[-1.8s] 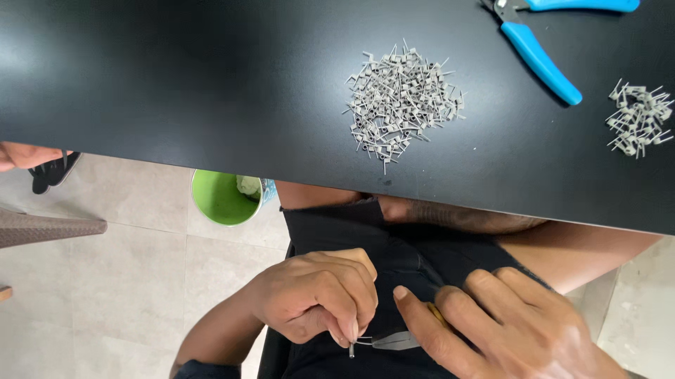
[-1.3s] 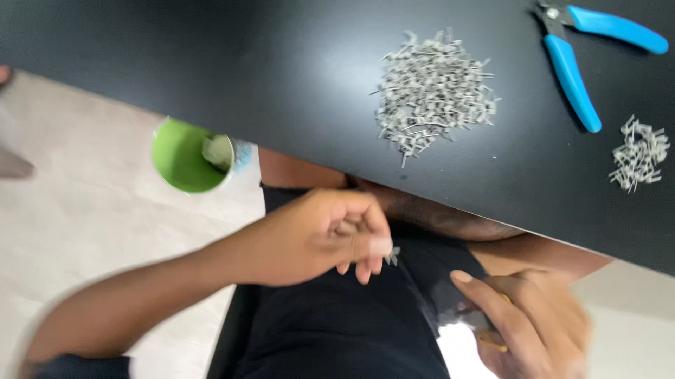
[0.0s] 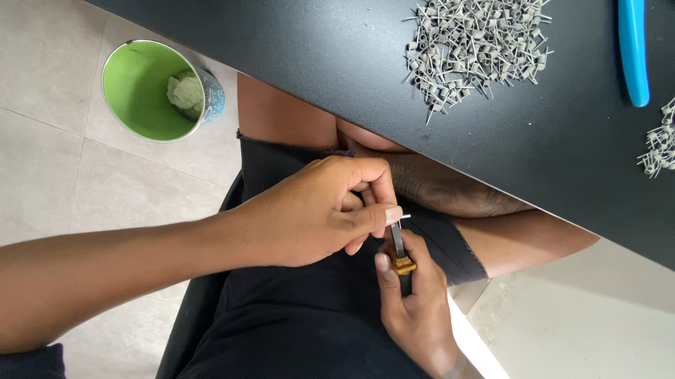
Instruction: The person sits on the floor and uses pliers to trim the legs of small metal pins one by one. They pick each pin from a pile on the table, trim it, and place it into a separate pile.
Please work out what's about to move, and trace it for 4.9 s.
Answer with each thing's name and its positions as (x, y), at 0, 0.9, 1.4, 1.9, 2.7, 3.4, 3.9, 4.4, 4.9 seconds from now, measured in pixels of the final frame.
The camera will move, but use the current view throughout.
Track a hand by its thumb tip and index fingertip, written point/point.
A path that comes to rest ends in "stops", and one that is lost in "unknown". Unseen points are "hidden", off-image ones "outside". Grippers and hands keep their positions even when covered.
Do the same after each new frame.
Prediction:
yellow-handled pliers: (403, 263) (417, 271) (615, 318) (668, 195) (614, 195) (574, 283) (446, 258) stops
thin metal rod with yellowish handle: (380, 218) (381, 224) (415, 261) (440, 290) (459, 239) (453, 231) (403, 218) (400, 219) (407, 207)
small coiled metal pin: (397, 220) (394, 229) (648, 155) stops
small coiled metal pin: hidden hidden hidden hidden hidden (511, 218) (438, 207) (437, 209) (433, 203)
left hand: (399, 213)/(382, 227) (403, 222)/(377, 233) (538, 139)/(548, 135) (458, 289)/(437, 297) (496, 251)/(526, 233) (490, 243)/(503, 216) (433, 223)/(434, 217) (426, 224)/(431, 218) (425, 213)/(436, 197)
right hand: (384, 256)/(383, 236) (394, 269)/(388, 244) (588, 307)/(589, 269) (674, 153)/outside (559, 148)/(579, 143) (531, 261)/(586, 258) (424, 247)/(422, 220) (424, 245)/(424, 211) (419, 246)/(410, 225)

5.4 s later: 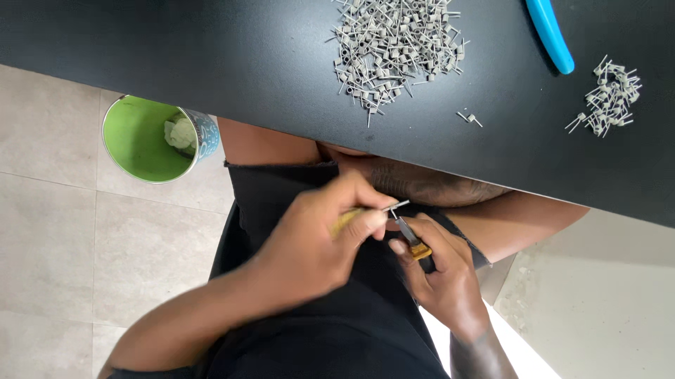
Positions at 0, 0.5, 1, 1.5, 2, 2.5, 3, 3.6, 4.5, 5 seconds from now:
yellow-handled pliers: (420, 249) (421, 252) (426, 271) (434, 317) (472, 265) (419, 266) (433, 262) (442, 256) (449, 252) (431, 278)
thin metal rod with yellowish handle: (356, 218) (356, 223) (358, 230) (367, 344) (372, 236) (370, 234) (375, 228) (376, 245) (393, 221) (359, 258)
small coiled metal pin: (392, 210) (398, 214) (400, 230) (380, 355) (390, 282) (398, 224) (400, 222) (406, 223) (400, 217) (370, 260)
left hand: (380, 212)/(385, 212) (389, 217)/(387, 221) (396, 224)/(390, 235) (386, 345)/(353, 369) (394, 225)/(407, 243) (395, 223)/(391, 240) (396, 216)/(391, 247) (406, 209)/(393, 257) (400, 226)/(395, 214) (361, 252)/(363, 246)
right hand: (395, 242)/(389, 225) (397, 245)/(392, 230) (401, 257)/(394, 240) (422, 310)/(407, 296) (436, 254)/(433, 239) (398, 252)/(391, 231) (408, 248)/(405, 232) (426, 237)/(410, 228) (449, 231)/(425, 215) (465, 252)/(410, 223)

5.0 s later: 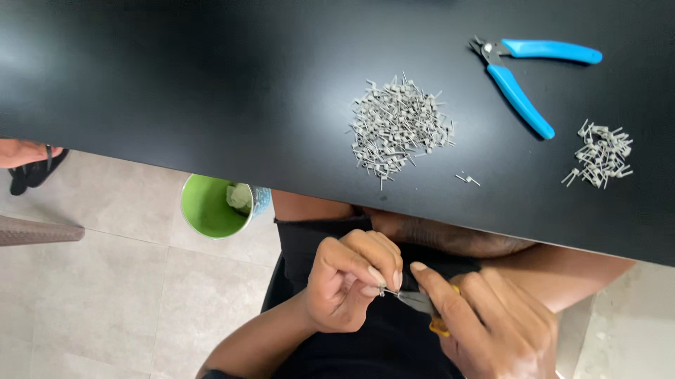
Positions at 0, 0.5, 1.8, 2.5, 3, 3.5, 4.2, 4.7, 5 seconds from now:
yellow-handled pliers: (441, 311) (430, 313) (423, 322) (417, 322) (420, 337) (424, 338) (421, 313) stops
thin metal rod with yellowish handle: (371, 287) (358, 294) (363, 309) (364, 307) (349, 325) (353, 332) (378, 268) stops
small coiled metal pin: (384, 292) (367, 298) (367, 310) (368, 309) (353, 330) (356, 338) (402, 272) stops
left hand: (373, 283)/(374, 278) (355, 288)/(353, 288) (364, 307)/(360, 304) (366, 306)/(361, 305) (344, 314)/(349, 319) (350, 319)/(354, 325) (397, 264)/(383, 279) (393, 262)/(379, 274) (389, 262)/(378, 278)
right hand: (469, 287)/(420, 263) (441, 293)/(406, 259) (433, 306)/(400, 277) (429, 305)/(395, 274) (411, 319)/(391, 290) (424, 299)/(397, 291) (399, 310)/(393, 294) (392, 306)/(389, 290) (394, 306)/(395, 288)

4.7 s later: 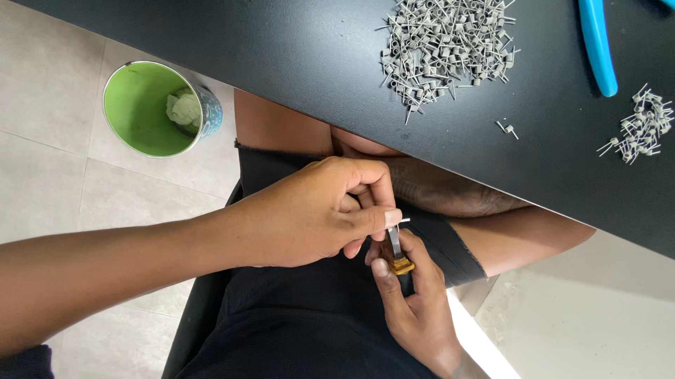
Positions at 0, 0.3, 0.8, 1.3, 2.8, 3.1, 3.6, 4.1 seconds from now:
yellow-handled pliers: (401, 264) (397, 267) (398, 267) (504, 263) (635, 171) stops
blue-handled cutters: (596, 37) (596, 37) (596, 37) (596, 37) (661, 205) (634, 201) (594, 206) (617, 223)
thin metal rod with yellowish handle: (380, 221) (378, 220) (372, 221) (365, 218) (623, 196) (631, 212) (612, 215) (626, 231)
small coiled metal pin: (395, 224) (392, 224) (387, 224) (416, 222) (650, 137) (662, 149) (645, 151) (662, 171)
left hand: (401, 215)/(382, 227) (394, 214)/(378, 231) (390, 216)/(370, 228) (416, 218)/(402, 229) (643, 144)/(610, 140) (656, 152)/(619, 151) (635, 154)/(609, 153) (656, 174)/(623, 171)
right hand: (379, 261)/(374, 243) (378, 260)/(377, 240) (377, 261)/(371, 241) (491, 264)/(493, 236) outside/(574, 156) outside/(553, 168) (670, 247)/(532, 179) outside/(553, 190)

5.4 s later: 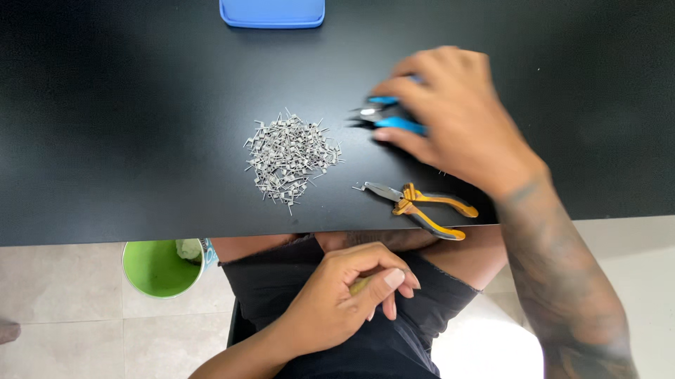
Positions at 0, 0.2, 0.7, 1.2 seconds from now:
yellow-handled pliers: (407, 201) (407, 201) (407, 201) (499, 192)
blue-handled cutters: (386, 114) (367, 104) stops
thin metal rod with yellowish handle: (364, 284) (359, 285) (360, 283) (349, 296)
left hand: (401, 273)/(413, 289) (395, 272)/(407, 288) (392, 270)/(404, 288) (378, 285)/(388, 297)
right hand: (373, 138)/(376, 96) (398, 103)/(390, 85) (468, 146)/(462, 128) (483, 191)/(486, 172)

